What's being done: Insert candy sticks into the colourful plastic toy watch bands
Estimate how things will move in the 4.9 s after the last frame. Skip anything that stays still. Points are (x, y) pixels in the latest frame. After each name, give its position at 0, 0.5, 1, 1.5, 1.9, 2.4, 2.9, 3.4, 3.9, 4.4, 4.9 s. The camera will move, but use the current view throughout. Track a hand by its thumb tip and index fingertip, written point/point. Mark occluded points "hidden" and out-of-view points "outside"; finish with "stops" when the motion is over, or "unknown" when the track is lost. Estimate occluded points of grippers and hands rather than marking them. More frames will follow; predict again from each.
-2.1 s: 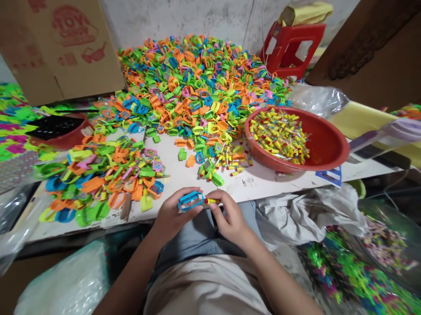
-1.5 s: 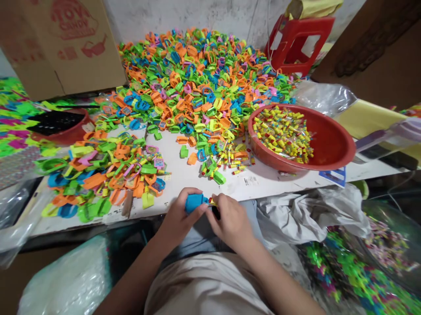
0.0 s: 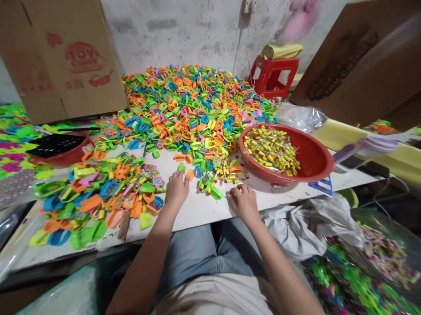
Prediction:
orange toy watch band: (190, 175) (196, 194) (198, 209) (200, 217) (200, 217) (197, 215) (198, 215) (195, 219) (121, 184) hidden hidden
yellow candy stick: (239, 186) (219, 205) (216, 215) (216, 213) (215, 214) (211, 215) (213, 212) (213, 223) hidden hidden hidden
left hand: (189, 177)/(189, 173) (198, 199)/(192, 189) (208, 212)/(202, 199) (211, 224)/(206, 207) (210, 224)/(205, 206) (208, 221)/(204, 204) (208, 222)/(205, 206) (204, 217)/(203, 213) (132, 181)/(123, 173) (204, 187)/(204, 179) (203, 189)/(203, 178)
right hand: (229, 194)/(230, 193) (217, 206)/(213, 204) (217, 218)/(213, 211) (221, 217)/(218, 215) (222, 217)/(220, 217) (218, 219)/(216, 219) (219, 217)/(216, 219) (208, 225)/(211, 224) (230, 200)/(230, 190) (238, 187)/(236, 181) (235, 188)/(235, 186)

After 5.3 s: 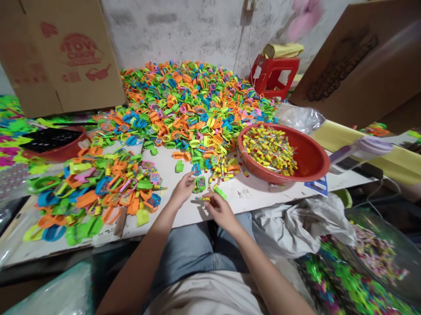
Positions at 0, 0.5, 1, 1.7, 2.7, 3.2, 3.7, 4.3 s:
green toy watch band: (200, 184) (201, 187) (189, 178) (199, 209) (203, 218) (206, 220) (203, 218) (196, 219)
yellow candy stick: hidden (216, 187) (214, 188) (216, 209) (216, 218) (218, 223) (220, 213) (214, 217)
left hand: (193, 183)/(194, 172) (204, 194)/(204, 179) (194, 180)/(189, 172) (202, 211)/(204, 206) (203, 214)/(206, 224) (205, 217)/(205, 230) (205, 224)/(199, 230) (205, 229)/(202, 210)
right hand: (206, 201)/(203, 198) (214, 191)/(212, 182) (212, 192)/(211, 188) (205, 211)/(205, 213) (207, 220)/(212, 220) (208, 226)/(214, 225) (216, 216)/(216, 211) (218, 219)/(215, 217)

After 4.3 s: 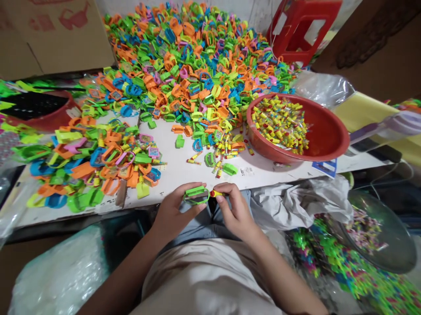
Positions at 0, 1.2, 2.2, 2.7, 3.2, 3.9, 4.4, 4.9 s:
yellow candy stick: (215, 193) (200, 199) hidden hidden hidden hidden hidden hidden
green toy watch band: (180, 141) (180, 141) (180, 141) (180, 141) (180, 141) (194, 168) (197, 186) (200, 188)
yellow candy stick: hidden (217, 173) (217, 173) (217, 173) (214, 172) (220, 175) (215, 186) (217, 189)
right hand: (219, 196)/(216, 193) (200, 201)/(203, 209) (230, 177)/(230, 174) (232, 175)/(233, 171) (223, 176)/(215, 171) (220, 179)/(216, 176) (215, 189)/(211, 185) (209, 192)/(209, 187)

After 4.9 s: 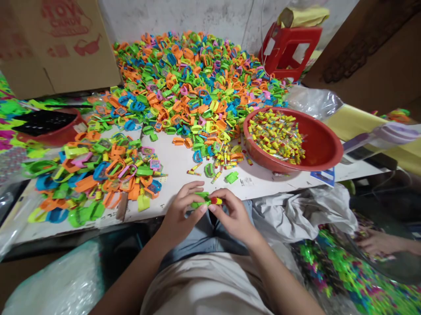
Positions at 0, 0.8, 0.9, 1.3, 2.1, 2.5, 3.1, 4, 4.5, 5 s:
green toy watch band: (201, 200) (200, 212) (199, 216) (198, 214) (198, 206) (194, 207) (192, 212) (92, 168) hidden hidden
yellow candy stick: (217, 201) (215, 207) (215, 210) (215, 217) (217, 205) (212, 203) (205, 213) hidden hidden hidden
blue toy watch band: (197, 157) (197, 157) (197, 157) (197, 157) (197, 157) (197, 157) (197, 157) (197, 157) (199, 157) (186, 174)
yellow candy stick: (193, 172) (193, 172) (193, 172) (193, 172) (193, 172) (193, 172) (193, 172) (191, 171) (203, 204) (214, 188)
left hand: (206, 206)/(207, 208) (200, 212)/(199, 222) (199, 213)/(197, 223) (204, 219)/(199, 228) (203, 214)/(200, 212) (202, 214)/(197, 194) (201, 215)/(200, 200) (105, 165)/(100, 156) (197, 160)/(203, 150) (192, 175)/(189, 170)
right hand: (210, 204)/(209, 199) (208, 214)/(210, 213) (207, 215)/(210, 217) (204, 221)/(210, 222) (208, 209)/(208, 199) (213, 206)/(209, 205) (202, 218)/(206, 218) (195, 181)/(192, 176) (206, 206)/(200, 202) (215, 191)/(212, 186)

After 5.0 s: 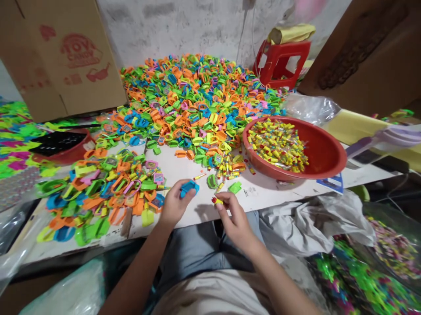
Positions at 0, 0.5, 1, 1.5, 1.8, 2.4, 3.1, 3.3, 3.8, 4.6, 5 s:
blue toy watch band: (189, 187) (193, 214) (195, 215) (195, 219) (195, 220) (193, 230) (97, 173) hidden hidden hidden hidden
yellow candy stick: (217, 201) (212, 212) (209, 217) (209, 216) (211, 216) (206, 229) hidden hidden hidden hidden hidden
green toy watch band: (212, 181) (212, 181) (212, 181) (212, 181) (212, 181) (212, 181) (212, 181) (212, 181) (212, 181) (212, 208) (199, 210)
yellow candy stick: (199, 176) (199, 176) (199, 176) (199, 176) (199, 176) (199, 176) (199, 176) (199, 176) (191, 196) (226, 208) (219, 213)
left hand: (195, 188)/(192, 183) (208, 219)/(198, 205) (207, 219)/(201, 217) (205, 225)/(201, 208) (206, 226)/(201, 208) (205, 238)/(204, 219) (110, 182)/(89, 169) (146, 190)/(138, 176) (186, 176)/(190, 171) (215, 217)/(210, 195) (211, 215)/(202, 198)
right hand: (219, 205)/(215, 199) (215, 216)/(213, 213) (209, 223)/(209, 226) (208, 220)/(208, 221) (211, 221)/(210, 219) (205, 231)/(210, 235) (219, 205)/(216, 195) (216, 195)/(213, 187) (191, 194)/(191, 191) (217, 208)/(215, 204) (220, 216)/(218, 210)

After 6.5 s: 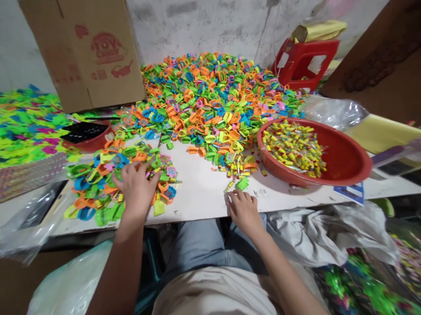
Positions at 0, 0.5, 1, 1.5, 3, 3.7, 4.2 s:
orange toy watch band: (193, 150) (193, 150) (199, 156) (212, 192) (210, 214) (200, 212) (150, 161)
yellow candy stick: (229, 186) (220, 189) (233, 196) (229, 201) (224, 212) (214, 213) hidden
left hand: (158, 170)/(150, 164) (207, 171)/(207, 162) (199, 158)/(199, 157) (217, 198)/(207, 188) (221, 220)/(216, 190) (208, 212)/(210, 200) (162, 170)/(154, 158)
right hand: (230, 202)/(227, 194) (220, 197)/(221, 195) (231, 200)/(229, 198) (222, 207)/(219, 191) (227, 216)/(224, 218) (215, 221)/(217, 212) (231, 189)/(229, 180)

